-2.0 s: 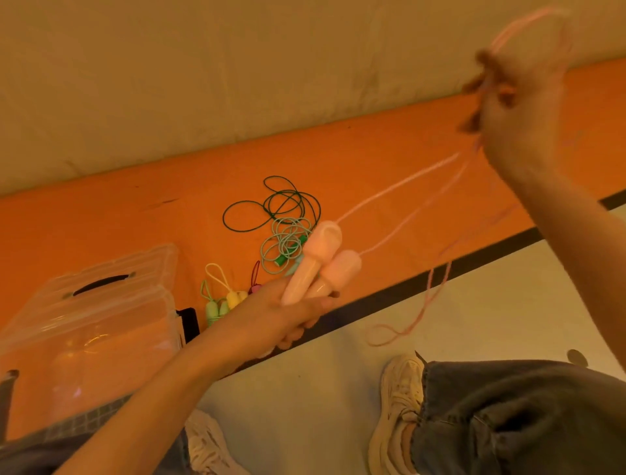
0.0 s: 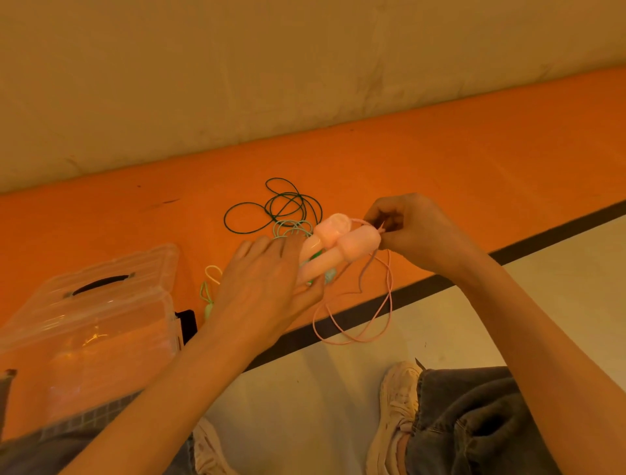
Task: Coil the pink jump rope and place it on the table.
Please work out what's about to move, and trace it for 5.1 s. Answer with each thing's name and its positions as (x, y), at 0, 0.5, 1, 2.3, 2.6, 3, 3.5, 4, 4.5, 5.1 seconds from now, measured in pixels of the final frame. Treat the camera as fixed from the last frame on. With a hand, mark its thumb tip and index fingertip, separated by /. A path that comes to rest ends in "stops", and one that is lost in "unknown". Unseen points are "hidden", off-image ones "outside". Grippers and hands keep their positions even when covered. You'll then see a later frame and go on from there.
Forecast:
pink jump rope: (331, 251) (332, 256) (333, 262) (326, 258) (322, 254) (312, 244) (325, 256) (326, 252) (328, 247) (325, 245)
left hand: (325, 273)/(305, 254) (338, 287)/(326, 231) (332, 290)/(322, 260) (342, 290)/(347, 252) (328, 289)/(325, 265) (329, 280)/(309, 259) (338, 295)/(316, 260) (324, 296)/(310, 249) (337, 285)/(316, 251) (322, 294)/(314, 230)
right hand: (366, 240)/(361, 234) (371, 251)/(362, 245) (369, 263)/(370, 249) (384, 203)/(363, 206) (374, 213)/(360, 211) (365, 205)/(347, 203) (320, 214)/(326, 224) (322, 211)/(332, 226) (325, 203)/(337, 224) (326, 204)/(337, 215)

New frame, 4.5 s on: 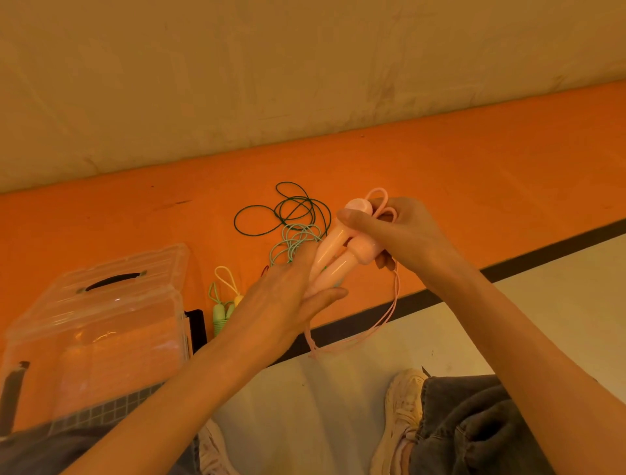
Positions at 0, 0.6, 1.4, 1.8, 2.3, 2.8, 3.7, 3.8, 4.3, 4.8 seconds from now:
pink jump rope: (342, 251) (340, 249) (347, 250) (354, 250) (349, 242) (344, 234) (276, 221) (276, 226) (312, 261) (353, 307)
left hand: (351, 289)/(330, 255) (335, 297)/(329, 234) (343, 295)/(346, 245) (357, 299)/(356, 249) (344, 276)/(347, 217) (340, 257)/(346, 216) (277, 246)/(274, 197) (279, 251)/(275, 201) (309, 278)/(317, 247) (332, 298)/(347, 287)
right hand: (342, 208)/(352, 229) (343, 209)/(352, 220) (350, 210)/(358, 224) (354, 211)/(363, 226) (354, 202)/(362, 215) (379, 178)/(359, 203) (367, 312)/(344, 287) (382, 316)/(359, 300) (400, 279)/(373, 273) (393, 239)/(380, 222)

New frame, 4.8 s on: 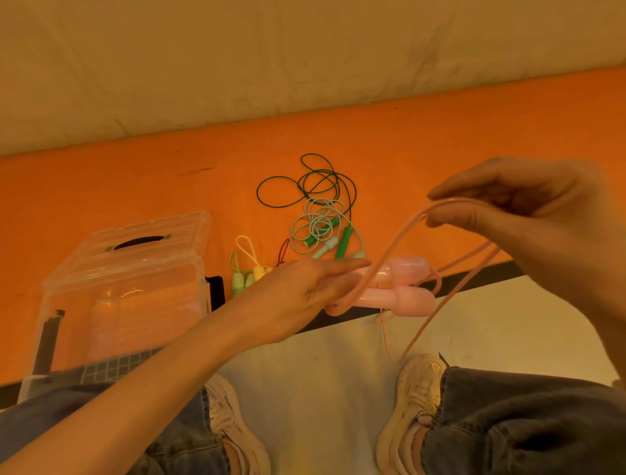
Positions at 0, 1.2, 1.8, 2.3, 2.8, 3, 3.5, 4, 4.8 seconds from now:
pink jump rope: (383, 288) (365, 320) (414, 343) (398, 371) (399, 346) (388, 352) (403, 314) (417, 319) (438, 341)
left hand: (359, 276)/(375, 266) (354, 333)/(354, 285) (394, 377)/(401, 255) (381, 379)/(383, 332) (370, 363)/(381, 311) (363, 352)/(367, 318) (355, 323)/(349, 288) (360, 327)/(367, 293) (380, 344)/(390, 302)
right hand: (445, 214)/(428, 194) (434, 190)/(429, 182) (391, 187)/(390, 183) (367, 214)/(375, 203) (374, 206)/(385, 197) (369, 211)/(380, 202) (390, 204)/(391, 197) (386, 206)/(387, 200) (391, 198)/(392, 197)

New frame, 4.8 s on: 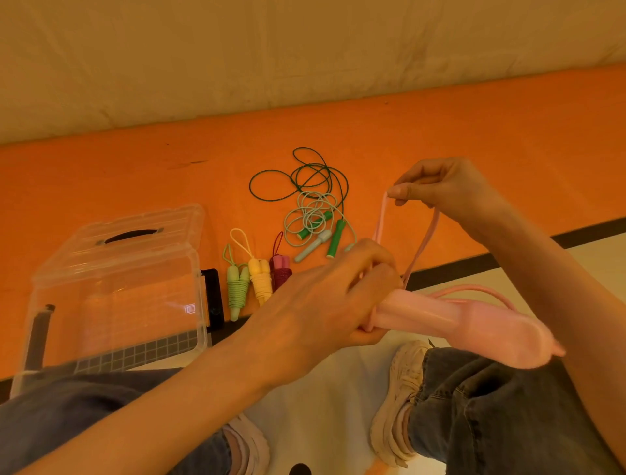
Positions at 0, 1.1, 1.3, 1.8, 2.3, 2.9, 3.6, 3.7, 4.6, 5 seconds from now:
pink jump rope: (435, 317) (289, 187) (297, 193) (321, 219) (281, 221) (370, 310) (406, 315) (399, 304) (401, 300) (314, 195)
left hand: (384, 319)/(393, 281) (297, 218)/(279, 200) (308, 227)/(296, 187) (335, 268)/(309, 187) (285, 244)/(263, 186) (363, 322)/(361, 251) (360, 335)/(374, 285) (359, 326)/(369, 278) (368, 320)/(375, 269) (327, 235)/(303, 214)
right hand: (389, 187)/(390, 186) (411, 279)/(402, 282) (419, 269)/(407, 276) (420, 237)/(408, 250) (412, 246)/(404, 224) (387, 172)/(387, 166) (370, 192)/(372, 192) (374, 188)/(375, 188) (396, 193)/(405, 204) (406, 204)/(396, 205)

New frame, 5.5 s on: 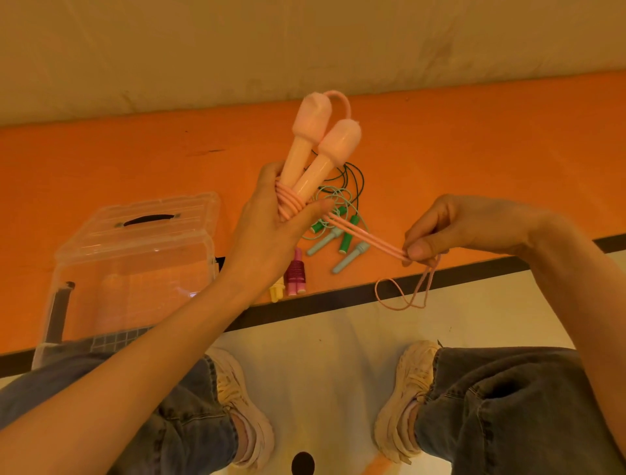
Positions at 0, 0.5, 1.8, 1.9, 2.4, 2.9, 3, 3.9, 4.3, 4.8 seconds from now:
pink jump rope: (308, 166) (320, 184) (298, 210) (303, 216) (359, 275) (405, 308) (408, 305) (318, 172) (314, 175) (265, 157)
left hand: (332, 200)/(305, 167) (336, 208)/(317, 187) (294, 234)/(279, 179) (300, 239)/(287, 185) (358, 292)/(367, 223) (376, 318)/(400, 253) (383, 331)/(398, 269) (339, 206)/(314, 176) (336, 207)/(314, 177) (292, 180)/(265, 166)
right hand: (403, 255)/(402, 263) (395, 298)/(390, 305) (440, 220)/(427, 214) (444, 205)/(436, 202) (427, 156)/(427, 164) (403, 172)/(407, 181) (402, 174)/(408, 184) (388, 219)/(387, 225) (396, 250)/(395, 261) (422, 233)/(407, 235)

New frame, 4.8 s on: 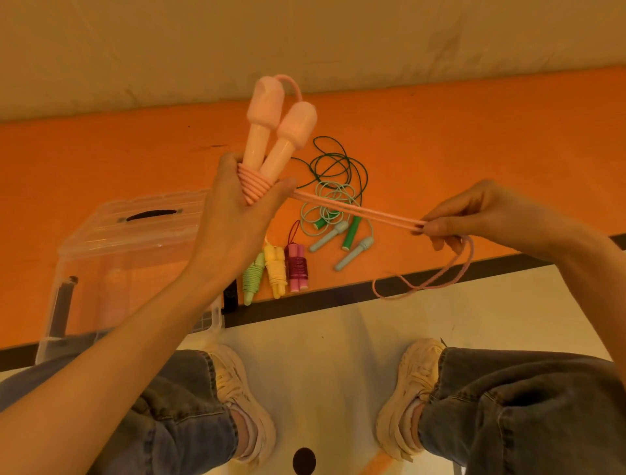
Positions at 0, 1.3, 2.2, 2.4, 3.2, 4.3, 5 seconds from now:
pink jump rope: (268, 151) (320, 227) (385, 284) (392, 281) (311, 176) (354, 257) (343, 276)
left hand: (295, 175)/(268, 160) (317, 249)/(305, 217) (370, 308)/(389, 213) (376, 306)/(388, 247) (329, 205)/(308, 186) (348, 279)/(347, 229) (345, 292)/(336, 254)
right hand: (428, 230)/(413, 233) (428, 205)/(410, 216) (390, 180)/(394, 208) (385, 185)/(390, 210) (432, 221)/(416, 222) (436, 296)/(408, 304) (471, 204)/(457, 195)

